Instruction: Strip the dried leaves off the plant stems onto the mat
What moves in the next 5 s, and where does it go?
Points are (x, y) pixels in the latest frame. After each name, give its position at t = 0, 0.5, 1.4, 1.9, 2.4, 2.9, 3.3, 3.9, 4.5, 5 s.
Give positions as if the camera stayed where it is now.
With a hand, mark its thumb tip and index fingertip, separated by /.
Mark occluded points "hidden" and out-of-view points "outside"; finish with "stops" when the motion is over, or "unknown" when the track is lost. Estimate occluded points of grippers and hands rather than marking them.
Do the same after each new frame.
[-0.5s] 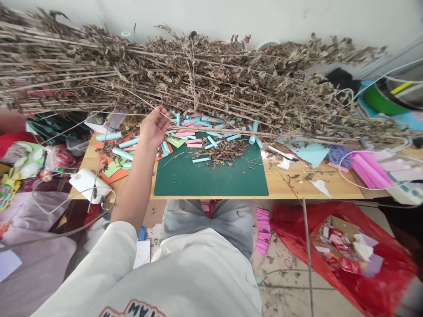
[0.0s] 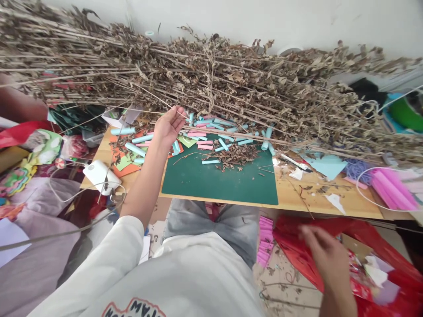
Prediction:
long thin dried stem with leaves: (162, 101) (173, 111) (191, 127) (233, 135) (248, 155) (261, 172) (229, 153) (193, 104) (209, 132) (258, 124)

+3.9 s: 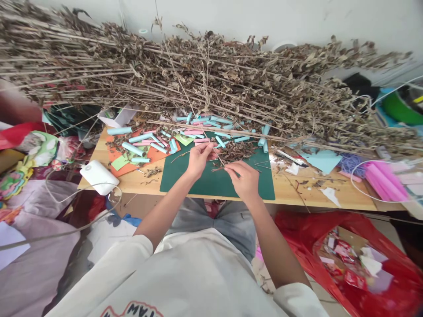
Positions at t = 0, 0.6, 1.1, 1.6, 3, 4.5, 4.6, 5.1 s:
long thin dried stem with leaves: (188, 101) (206, 130) (253, 120) (238, 135) (220, 167) (218, 169) (219, 171) (221, 180)
left hand: (215, 144)/(217, 146) (211, 178)/(216, 181) (202, 190)/(206, 198) (211, 171)/(212, 179) (197, 191)/(197, 198) (190, 199)/(193, 202) stops
right hand: (227, 168)/(224, 168) (237, 155)/(238, 151) (247, 120)/(238, 115) (216, 161)/(212, 167) (233, 156)/(233, 144) (242, 156)/(240, 153) (245, 158)/(241, 158) (220, 170)/(227, 165)

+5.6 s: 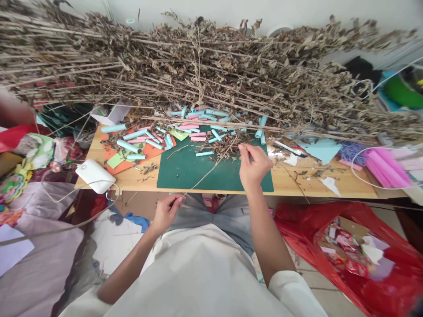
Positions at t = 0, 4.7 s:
long thin dried stem with leaves: (215, 167) (180, 161)
left hand: (181, 198)/(184, 201) (156, 203)/(158, 198)
right hand: (243, 146)/(239, 146) (231, 136)/(231, 120)

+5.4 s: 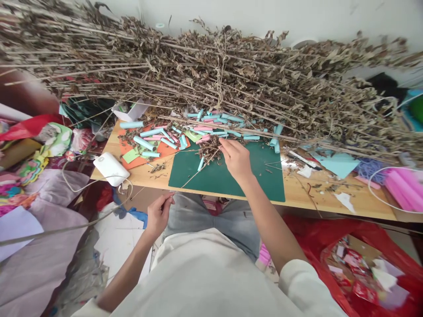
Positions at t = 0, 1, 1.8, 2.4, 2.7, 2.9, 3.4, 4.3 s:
long thin dried stem with leaves: (200, 171) (206, 177) (208, 151) stops
left hand: (171, 199)/(175, 196) (164, 209)/(167, 206) (202, 155)/(203, 159) (198, 158)/(198, 164) (195, 158)/(197, 164) (195, 156)/(196, 162) (195, 160)/(197, 166) (201, 161)/(203, 166)
right hand: (221, 147)/(216, 140) (218, 135)/(214, 133) (221, 148)/(217, 149) (225, 142)/(219, 141) (223, 143)/(218, 138) (219, 153)/(216, 148) (227, 141)/(222, 140) (220, 145)/(215, 146)

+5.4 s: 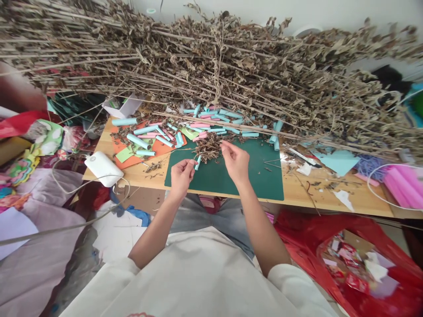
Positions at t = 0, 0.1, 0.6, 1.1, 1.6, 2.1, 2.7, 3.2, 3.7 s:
right hand: (220, 147)/(219, 142) (215, 153)/(215, 148) (224, 142)/(218, 141) (214, 155)/(213, 155) (222, 149)/(220, 145) (216, 149)/(214, 149) (214, 150)/(212, 150) (223, 144)/(220, 137) (216, 150)/(212, 150)

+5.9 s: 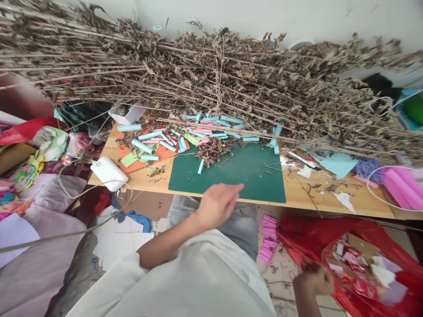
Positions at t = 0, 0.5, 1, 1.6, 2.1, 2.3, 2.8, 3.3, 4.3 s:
short curved dried twig: (188, 154) (190, 155) (190, 134) (220, 168) (210, 163) (209, 161) (209, 169) (219, 179) (204, 173)
left hand: (235, 197)/(243, 187) (182, 156)/(186, 153) (183, 136)/(185, 134) (211, 154)/(211, 150) (210, 157)/(211, 154) (204, 154)/(205, 151) (210, 173)/(212, 171) (215, 173)/(216, 172) (214, 171)/(213, 175)

